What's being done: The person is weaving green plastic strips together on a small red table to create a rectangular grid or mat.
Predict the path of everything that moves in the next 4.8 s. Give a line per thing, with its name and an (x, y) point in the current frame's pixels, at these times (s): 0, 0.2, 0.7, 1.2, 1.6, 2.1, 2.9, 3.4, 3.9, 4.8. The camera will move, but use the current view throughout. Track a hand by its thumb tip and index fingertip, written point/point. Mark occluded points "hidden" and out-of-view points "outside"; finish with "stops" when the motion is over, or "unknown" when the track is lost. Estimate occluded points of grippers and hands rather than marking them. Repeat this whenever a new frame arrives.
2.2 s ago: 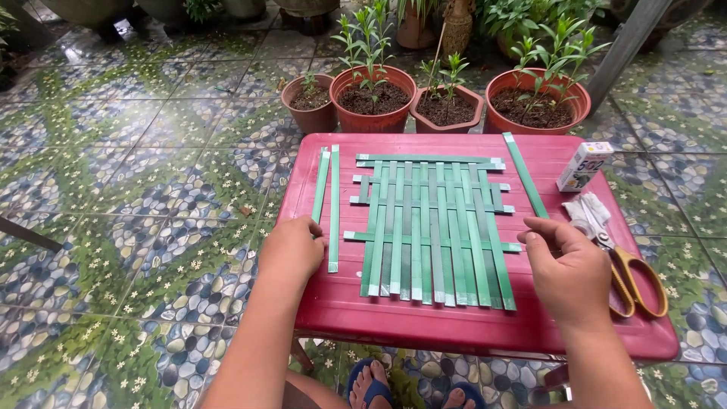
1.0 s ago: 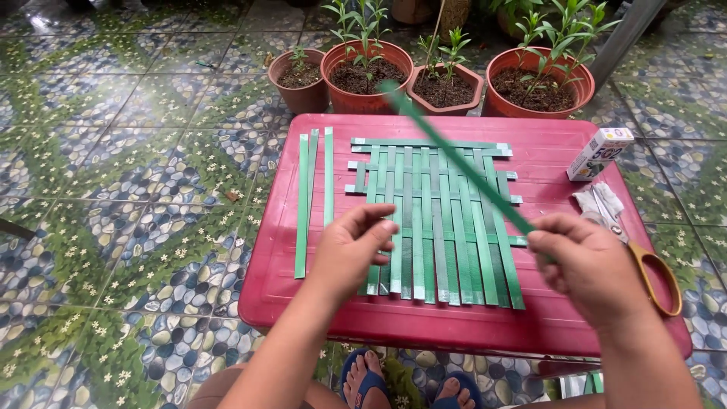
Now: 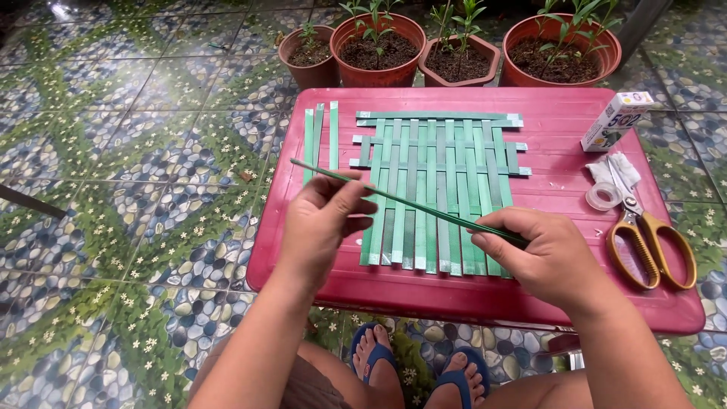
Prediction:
doubled green plastic strip: (415, 206) (414, 220) (433, 267) (430, 271) (449, 256) (445, 264) (423, 273) (425, 273) (423, 272) (421, 278)
left hand: (358, 186)/(357, 181) (346, 198)/(344, 189) (365, 246)/(362, 234) (334, 244)/(334, 241) (321, 228)/(344, 232) (344, 249)/(342, 236) (361, 263)/(357, 242) (365, 263)/(366, 240) (365, 263)/(365, 250) (367, 272)/(365, 251)
right hand: (477, 240)/(476, 234) (474, 250)/(469, 241) (459, 272)/(453, 280) (445, 279)/(431, 274) (457, 255)/(444, 256) (445, 270)/(439, 256) (427, 281)/(425, 272) (425, 279)/(422, 266) (426, 282)/(421, 270) (427, 287)/(421, 276)

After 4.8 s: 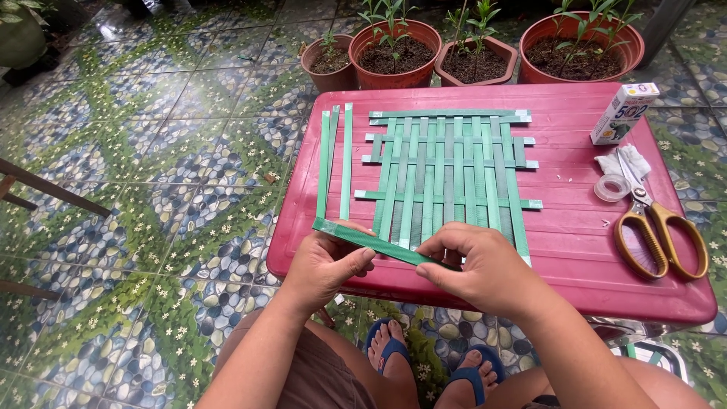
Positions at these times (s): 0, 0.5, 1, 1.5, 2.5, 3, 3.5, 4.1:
right hand: (424, 265)/(419, 256) (419, 257)/(410, 260) (415, 261)/(405, 261) (413, 260)/(405, 261) (413, 267)/(411, 248) (412, 255)/(409, 242) (412, 257)/(411, 250) (412, 257)/(413, 250)

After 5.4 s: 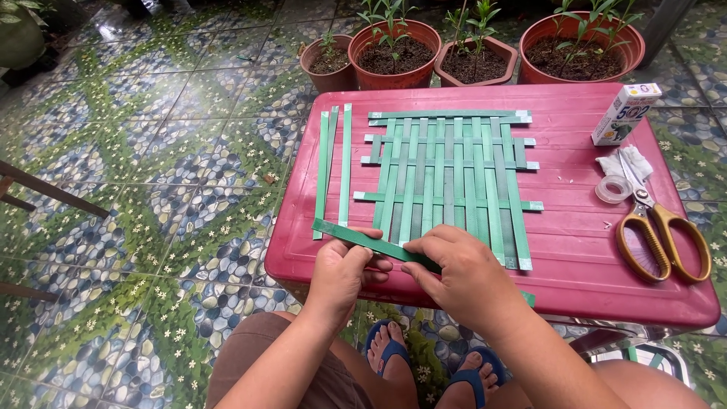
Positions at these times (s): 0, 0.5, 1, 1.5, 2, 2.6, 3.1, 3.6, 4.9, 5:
doubled green plastic strip: (420, 260) (421, 259) (426, 269) (435, 266) (437, 268) (437, 269) (435, 267) (438, 264) (438, 253) (438, 252)
woven green strip mat: (448, 182) (448, 182) (448, 182) (448, 182) (448, 182) (448, 182) (440, 177) (440, 178) (433, 175) (433, 175)
left hand: (371, 254)/(381, 236) (377, 252)/(382, 240) (377, 256)/(379, 257) (366, 229)/(362, 222) (391, 229)/(361, 236) (387, 226)/(371, 230) (384, 222)/(371, 224) (383, 229)/(375, 215) (381, 224)/(370, 223) (380, 224)/(374, 223)
right hand: (412, 261)/(406, 247) (411, 258)/(410, 248) (415, 267)/(417, 260) (423, 265)/(428, 257) (424, 267)/(428, 260) (421, 266)/(430, 263) (419, 267)/(425, 262) (420, 261)/(425, 253) (424, 252)/(427, 243) (423, 253)/(425, 243)

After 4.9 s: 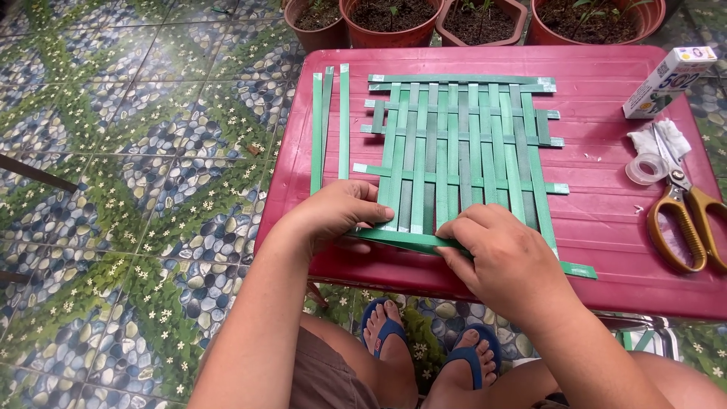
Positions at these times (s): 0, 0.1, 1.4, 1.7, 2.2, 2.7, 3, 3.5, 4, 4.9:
doubled green plastic strip: (460, 248) (460, 247) (465, 246) (464, 246) (463, 249) (460, 250) (461, 250) (467, 248) (465, 242) (471, 238)
left hand: (393, 213)/(380, 212) (392, 214)/(384, 212) (391, 214)/(386, 208) (391, 217)/(395, 208) (390, 215)/(403, 198) (391, 212)/(399, 195) (390, 215)/(401, 199) (383, 186)/(384, 190) (332, 166)/(402, 190) (422, 203)/(398, 196)

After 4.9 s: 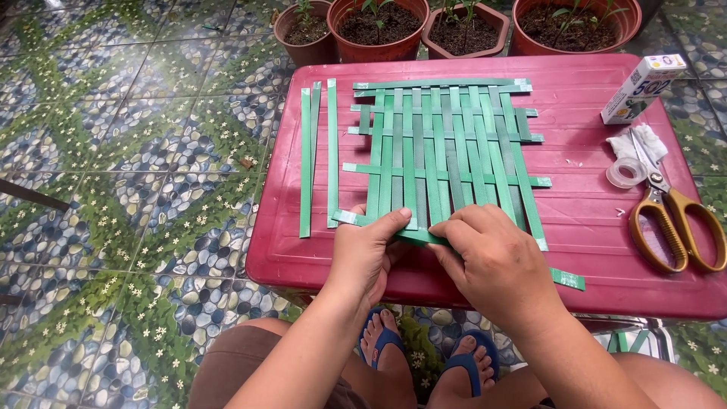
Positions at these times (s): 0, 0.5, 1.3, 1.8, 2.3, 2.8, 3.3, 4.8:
left hand: (406, 211)/(383, 204) (401, 207)/(388, 197) (392, 204)/(385, 197) (393, 207)/(393, 211) (393, 207)/(394, 219) (395, 208)/(395, 212) (392, 206)/(394, 206) (399, 221)/(382, 231)

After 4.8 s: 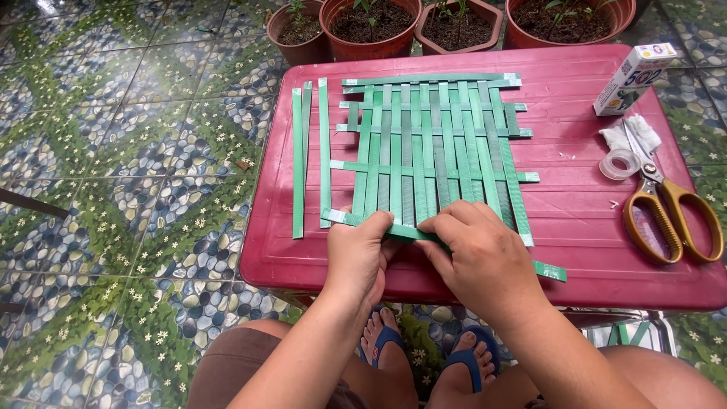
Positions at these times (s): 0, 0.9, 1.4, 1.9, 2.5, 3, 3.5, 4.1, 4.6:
doubled green plastic strip: (441, 240) (446, 231) (455, 227) (438, 226) (435, 222) (435, 226) (429, 236) stops
left hand: (393, 218)/(376, 229) (396, 217)/(387, 207) (390, 214)/(383, 207) (379, 206)/(385, 205) (396, 214)/(384, 222) (404, 215)/(389, 231) (397, 213)/(400, 220) stops
right hand: (423, 241)/(427, 230) (429, 229)/(428, 219) (454, 233)/(449, 214) (482, 249)/(483, 213) (476, 240)/(479, 228) (464, 245)/(468, 231) (456, 259)/(468, 254) (445, 253)/(448, 242) (444, 248)/(450, 238)

